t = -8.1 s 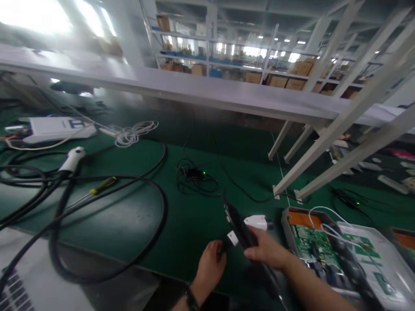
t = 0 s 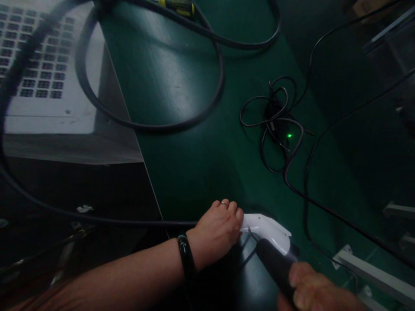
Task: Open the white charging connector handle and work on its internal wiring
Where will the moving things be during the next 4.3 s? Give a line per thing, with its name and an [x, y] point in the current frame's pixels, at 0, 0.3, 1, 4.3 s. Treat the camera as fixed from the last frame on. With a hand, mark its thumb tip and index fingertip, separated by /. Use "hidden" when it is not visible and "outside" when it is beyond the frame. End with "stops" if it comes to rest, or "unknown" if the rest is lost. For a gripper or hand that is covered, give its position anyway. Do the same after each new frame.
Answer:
black electric screwdriver: hidden hidden [315, 301] [243, 261]
white charging connector handle: [261, 227] [261, 228] [261, 229] [240, 225]
left hand: [241, 231]/[237, 221] [243, 233]/[238, 221] [244, 235]/[238, 222] [221, 236]/[219, 220]

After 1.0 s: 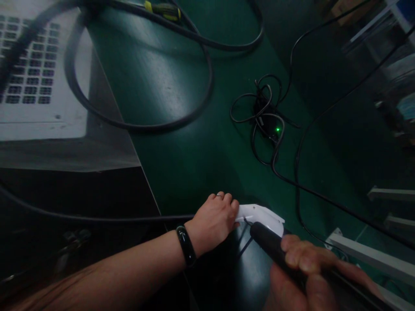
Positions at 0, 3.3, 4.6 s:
black electric screwdriver: [302, 268] [236, 237] hidden
white charging connector handle: [255, 216] [235, 212] [250, 218]
left hand: [240, 223]/[234, 212] [217, 225]/[215, 210] [214, 232]/[220, 209]
right hand: [321, 274]/[312, 272] [242, 240]/[240, 249] unknown

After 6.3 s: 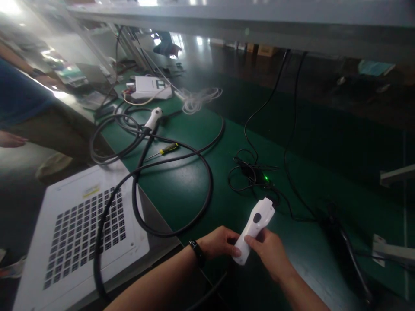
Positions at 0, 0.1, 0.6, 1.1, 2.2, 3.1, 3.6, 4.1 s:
white charging connector handle: [254, 228] [255, 227] [258, 228] [261, 230] [257, 224] [258, 223] [250, 215] [243, 214]
white handle cover half: hidden hidden hidden hidden hidden hidden [269, 227] [295, 248]
left hand: [241, 258]/[245, 250] [241, 256]/[245, 247] [244, 253]/[248, 247] [246, 255]/[249, 251] [245, 249]/[248, 235] [250, 230]/[251, 232] [246, 225]/[247, 232] [235, 219]/[241, 229]
right hand: [249, 236]/[250, 230] [249, 235]/[250, 229] [252, 236]/[253, 230] [256, 240]/[255, 231] [249, 228]/[252, 226] [252, 225]/[252, 224] [260, 226]/[260, 223] [295, 271]/[297, 259]

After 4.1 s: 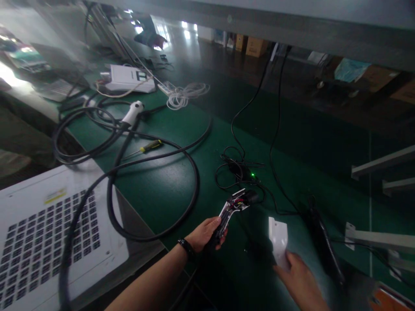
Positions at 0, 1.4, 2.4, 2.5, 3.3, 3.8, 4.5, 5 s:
white charging connector handle: [230, 212] [228, 217] [231, 221] [231, 222] [234, 226] [232, 227] [230, 229] [231, 236]
white handle cover half: [279, 242] [290, 264] stops
left hand: [221, 218]/[227, 227] [213, 225]/[225, 238] [211, 233]/[224, 248] [211, 234]/[224, 249] [210, 234]/[228, 247] [210, 262]/[225, 248] [206, 269]/[222, 253] [227, 220]/[244, 223]
right hand: [279, 264]/[281, 252] [266, 227]/[264, 226] [275, 213]/[264, 209] [271, 212]/[260, 208] [265, 218]/[263, 209] [266, 216]/[263, 210] [265, 222]/[266, 209] [263, 233]/[261, 211]

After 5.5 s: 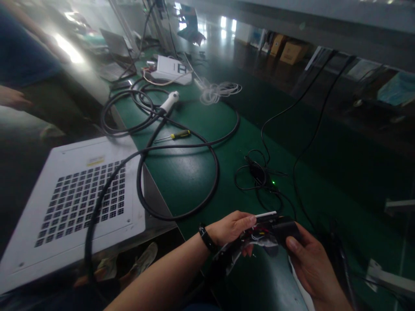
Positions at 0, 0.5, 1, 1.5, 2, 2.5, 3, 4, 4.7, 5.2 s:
white charging connector handle: [254, 233] [254, 233] [256, 232] [257, 233] [255, 232] [254, 231] [251, 225] [255, 228] [265, 241] [267, 240]
left hand: [254, 216]/[261, 235] [257, 218]/[267, 221] [263, 214]/[265, 227] [263, 215]/[267, 226] [262, 214]/[263, 225] [261, 212]/[262, 223] [256, 208]/[258, 218] [260, 213]/[262, 224] [274, 228]/[273, 238] [275, 228]/[273, 237]
right hand: [288, 238]/[284, 217] [286, 233]/[284, 216] [283, 231]/[281, 216] [284, 232]/[281, 218] [277, 224]/[276, 217] [276, 222]/[273, 216] [279, 225]/[279, 216] [283, 227]/[291, 209] [284, 242]/[289, 228] [284, 243]/[290, 229]

